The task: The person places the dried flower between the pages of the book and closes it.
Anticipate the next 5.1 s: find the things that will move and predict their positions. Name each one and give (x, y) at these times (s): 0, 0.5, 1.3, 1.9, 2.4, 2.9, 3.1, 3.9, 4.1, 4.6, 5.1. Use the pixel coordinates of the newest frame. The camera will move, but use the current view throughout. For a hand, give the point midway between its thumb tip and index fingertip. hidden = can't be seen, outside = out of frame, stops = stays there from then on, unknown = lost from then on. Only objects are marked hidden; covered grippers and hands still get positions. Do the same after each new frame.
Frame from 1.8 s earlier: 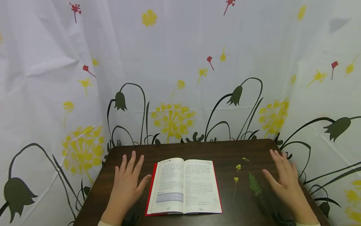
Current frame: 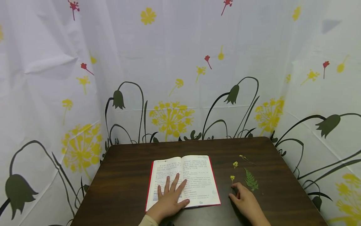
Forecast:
long-stemmed yellow dried flower: (232, 180) (230, 181) (227, 184) (224, 181) (215, 180) (198, 171) (192, 168) (187, 171) (186, 172) (184, 175) (183, 175)
right hand: (222, 189) (223, 191) (227, 193) (224, 191) (211, 189) (193, 181) (187, 179) (184, 180) (182, 181) (181, 181) (179, 182)

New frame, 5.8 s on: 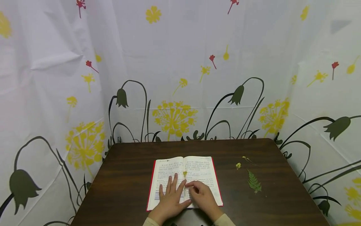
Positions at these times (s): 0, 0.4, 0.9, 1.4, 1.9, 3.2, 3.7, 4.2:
right hand: (181, 186) (184, 188) (198, 191) (205, 193) (205, 192) (203, 178) (192, 182) (186, 191)

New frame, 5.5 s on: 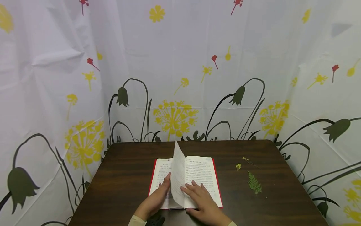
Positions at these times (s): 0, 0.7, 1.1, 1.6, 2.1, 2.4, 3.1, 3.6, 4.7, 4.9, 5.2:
left hand: (165, 176) (156, 172) (152, 170) (181, 189) (183, 191) (184, 192) unknown
right hand: (177, 198) (175, 201) (174, 201) (175, 200) (178, 200) (184, 203) (222, 193) (247, 189) stops

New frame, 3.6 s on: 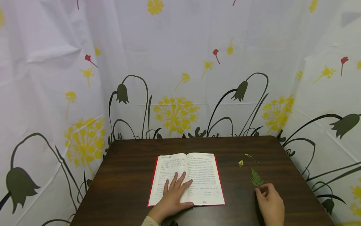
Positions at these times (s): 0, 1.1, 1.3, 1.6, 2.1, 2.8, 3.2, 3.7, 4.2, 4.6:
green fern leaf: (257, 179) (252, 181) (252, 180) (251, 179) (251, 178) (238, 175) (213, 179) (199, 170) (198, 174) (193, 181)
right hand: (249, 186) (248, 188) (248, 188) (248, 188) (246, 187) (232, 184) (209, 187) (194, 180) (192, 182) (191, 183)

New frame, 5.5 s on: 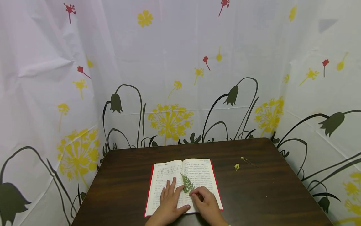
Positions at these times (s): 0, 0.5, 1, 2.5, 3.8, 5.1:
right hand: (183, 194) (183, 196) (202, 195) (207, 183) (207, 190) (177, 209)

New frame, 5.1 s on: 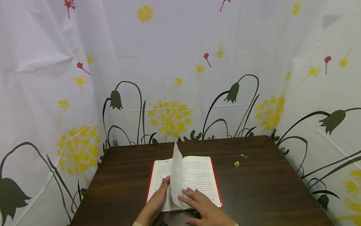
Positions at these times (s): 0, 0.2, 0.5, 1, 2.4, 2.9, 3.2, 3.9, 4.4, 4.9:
small yellow dried flower: (237, 164) (237, 164) (237, 164) (237, 164) (237, 164) (237, 164) (237, 164) (235, 171) (236, 175) (235, 175)
right hand: (176, 206) (175, 209) (175, 210) (175, 210) (201, 190) (221, 177) (221, 174) (228, 176) (231, 177) (233, 178)

